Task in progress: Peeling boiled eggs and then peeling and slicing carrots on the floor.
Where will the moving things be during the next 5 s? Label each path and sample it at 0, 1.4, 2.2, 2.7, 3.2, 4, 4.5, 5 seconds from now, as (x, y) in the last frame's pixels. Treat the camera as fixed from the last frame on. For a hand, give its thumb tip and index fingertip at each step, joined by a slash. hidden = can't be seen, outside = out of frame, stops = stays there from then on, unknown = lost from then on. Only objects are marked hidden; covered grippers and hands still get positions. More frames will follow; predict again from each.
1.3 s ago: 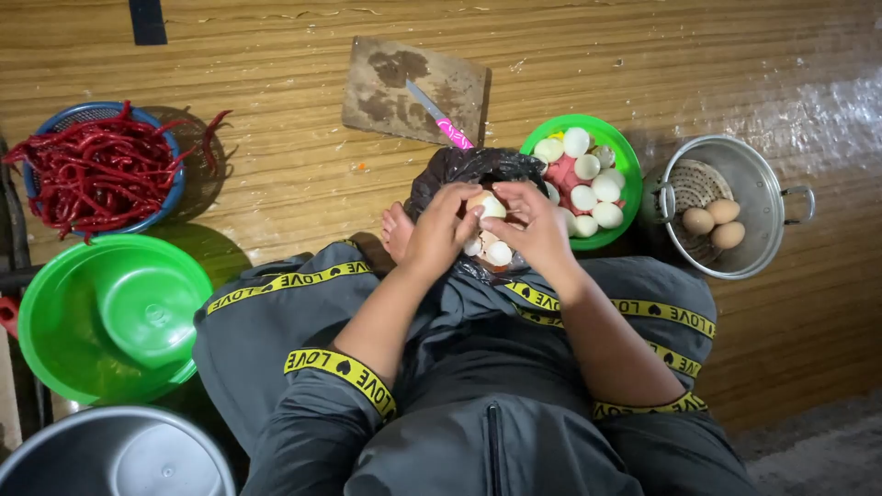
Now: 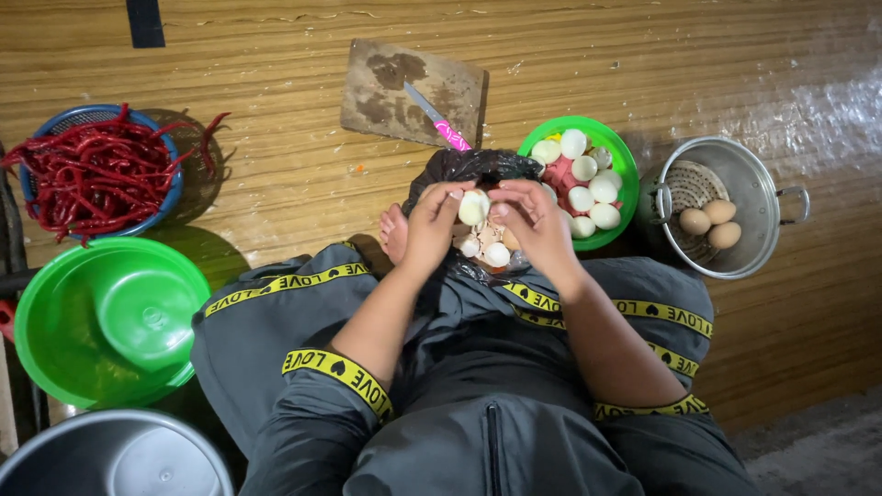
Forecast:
yellowish peeled boiled egg: (474, 207) (479, 215) (481, 216) (475, 205) (466, 199) (466, 192) (475, 212) (496, 236)
left hand: (459, 195)/(470, 192) (483, 217)/(477, 197) (478, 215)/(477, 199) (459, 203)/(477, 197) (452, 198)/(464, 192) (476, 206)/(445, 182) (476, 225)/(452, 215) (491, 248)/(483, 238)
right hand: (498, 207)/(502, 185) (520, 207)/(523, 183) (512, 211)/(518, 178) (534, 195)/(546, 173) (534, 205)/(536, 186) (552, 206)/(552, 208) (524, 219)/(511, 212) (500, 256)/(505, 181)

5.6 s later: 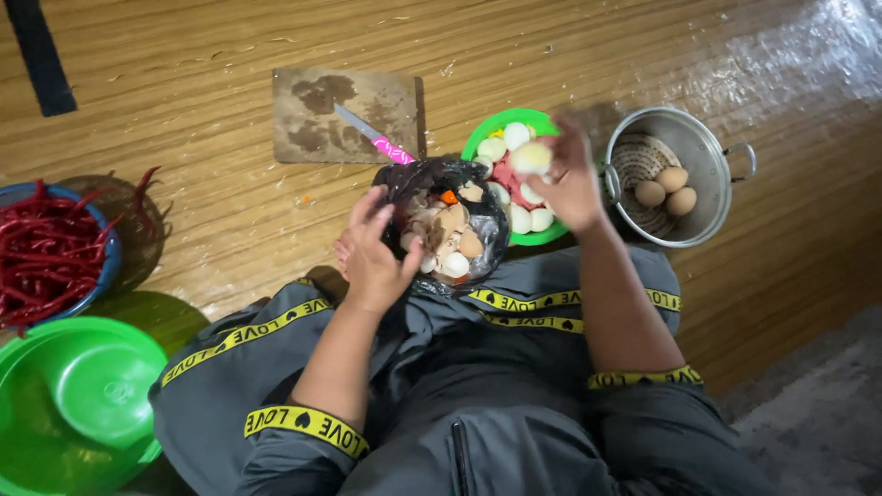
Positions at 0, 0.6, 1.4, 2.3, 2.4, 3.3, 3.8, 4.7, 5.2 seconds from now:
yellowish peeled boiled egg: (531, 158) (546, 126) (531, 127) stops
boiled egg: (649, 193) (649, 193) (632, 190) (360, 94) (371, 84) (395, 126) (418, 224) stops
left hand: (416, 238)/(390, 214) (408, 220)/(371, 190) (401, 214)/(374, 181) (369, 180)/(341, 153) (371, 184)/(345, 157) (382, 179)/(356, 151) (405, 228)/(407, 211) (427, 240)/(413, 212) (410, 236)/(404, 207)
right hand: (523, 177)/(555, 120) (537, 135)/(571, 103) (626, 189)/(633, 177) (379, 111)/(364, 91) (369, 92)/(379, 66) (388, 148)/(401, 110) (438, 220)/(429, 212) (441, 226)/(430, 216) (470, 209)/(460, 199)

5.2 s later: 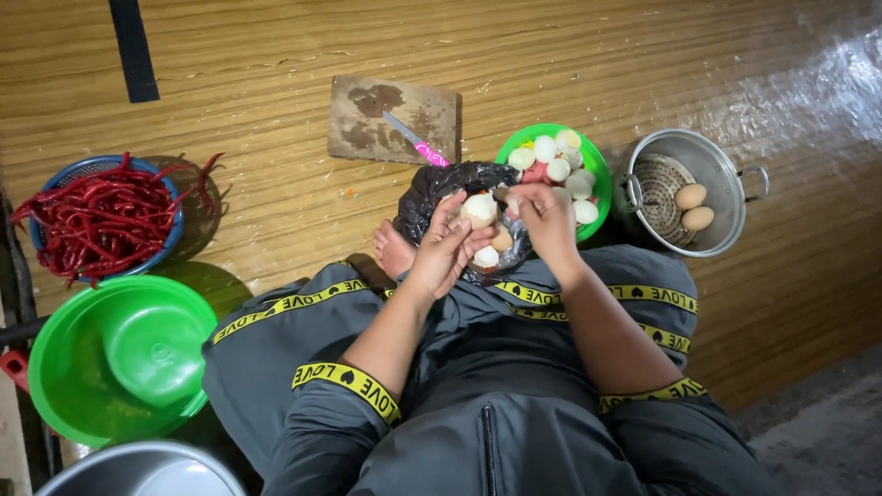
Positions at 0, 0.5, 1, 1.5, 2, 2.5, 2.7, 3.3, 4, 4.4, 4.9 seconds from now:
left hand: (468, 220)/(463, 195) (475, 228)/(471, 200) (482, 229)/(472, 199) (491, 241)/(478, 204) (477, 232)/(461, 193) (477, 229)/(467, 192) (478, 234)/(462, 195) (453, 221)/(462, 208) (468, 232)/(466, 211) (463, 227)/(460, 203) (471, 230)/(461, 205)
right hand: (521, 201)/(513, 192) (503, 209)/(503, 205) (513, 211)/(502, 202) (493, 225)/(495, 213) (485, 218)/(485, 203) (490, 221)/(487, 204) (489, 222)/(492, 210) (508, 213)/(510, 208) (478, 235)/(483, 195) (495, 228)/(489, 196) (490, 224)/(497, 213)

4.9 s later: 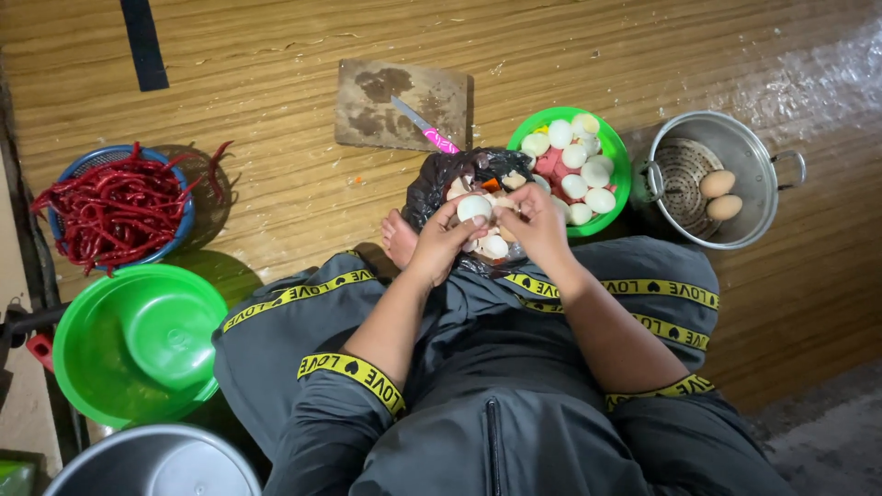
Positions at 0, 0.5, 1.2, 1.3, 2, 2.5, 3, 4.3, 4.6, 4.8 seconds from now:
boiled egg: (474, 211) (475, 215) (435, 192) (437, 191) (462, 214) (456, 214) (452, 207) (529, 148) stops
boiled egg: (717, 183) (717, 183) (717, 183) (717, 183) (717, 183) (717, 183) (717, 183) hidden (556, 76) (424, 85)
left hand: (480, 220)/(471, 195) (490, 230)/(481, 195) (421, 192)/(431, 189) (420, 190)/(430, 188) (441, 197)/(453, 196) (459, 221)/(444, 183) (455, 214)/(438, 180) (392, 180)/(388, 169) (379, 162)/(373, 152) (374, 164)/(367, 151)
right hand: (500, 214)/(508, 203) (489, 227)/(486, 196) (520, 201)/(500, 193) (516, 187)/(500, 194) (454, 230)/(466, 169) (484, 218)/(485, 192) (506, 220)/(506, 217) (700, 151)/(710, 155) (577, 76)/(574, 77) (431, 107)/(424, 69)

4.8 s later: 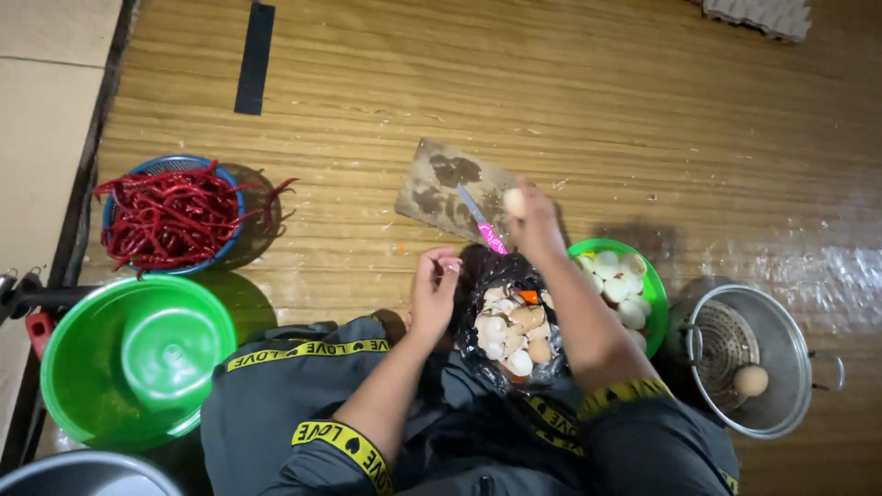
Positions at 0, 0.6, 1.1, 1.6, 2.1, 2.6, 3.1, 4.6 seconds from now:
boiled egg: (515, 201) (489, 208) (491, 215) (504, 293) (518, 304) (521, 310) (518, 307) (526, 314)
left hand: (455, 265)/(452, 251) (450, 262)/(447, 249) (457, 265)/(456, 253) (502, 298)/(500, 268) (510, 309)/(510, 277) (513, 317)/(513, 287) (517, 321)/(513, 282) (522, 330)/(518, 295)
right hand: (515, 222)/(521, 189) (498, 224)/(499, 195) (497, 230)/(492, 202) (516, 306)/(513, 270) (550, 315)/(541, 290) (527, 320)/(534, 289) (530, 319)/(535, 309) (555, 321)/(545, 305)

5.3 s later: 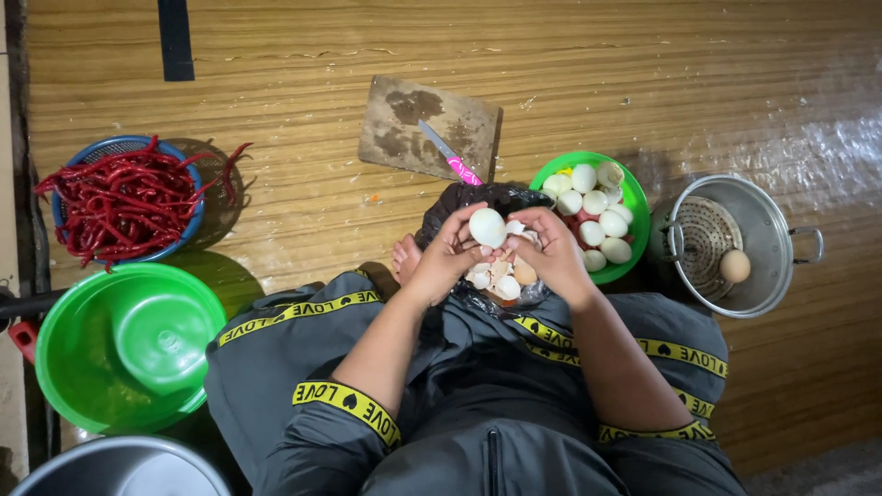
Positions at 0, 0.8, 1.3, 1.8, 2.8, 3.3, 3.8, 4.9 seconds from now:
left hand: (494, 250)/(483, 203) (496, 256)/(489, 216) (493, 261)/(487, 225) (511, 267)/(505, 217) (504, 263)/(501, 220) (507, 261)/(499, 220) (505, 261)/(498, 219) (484, 235)/(478, 204)

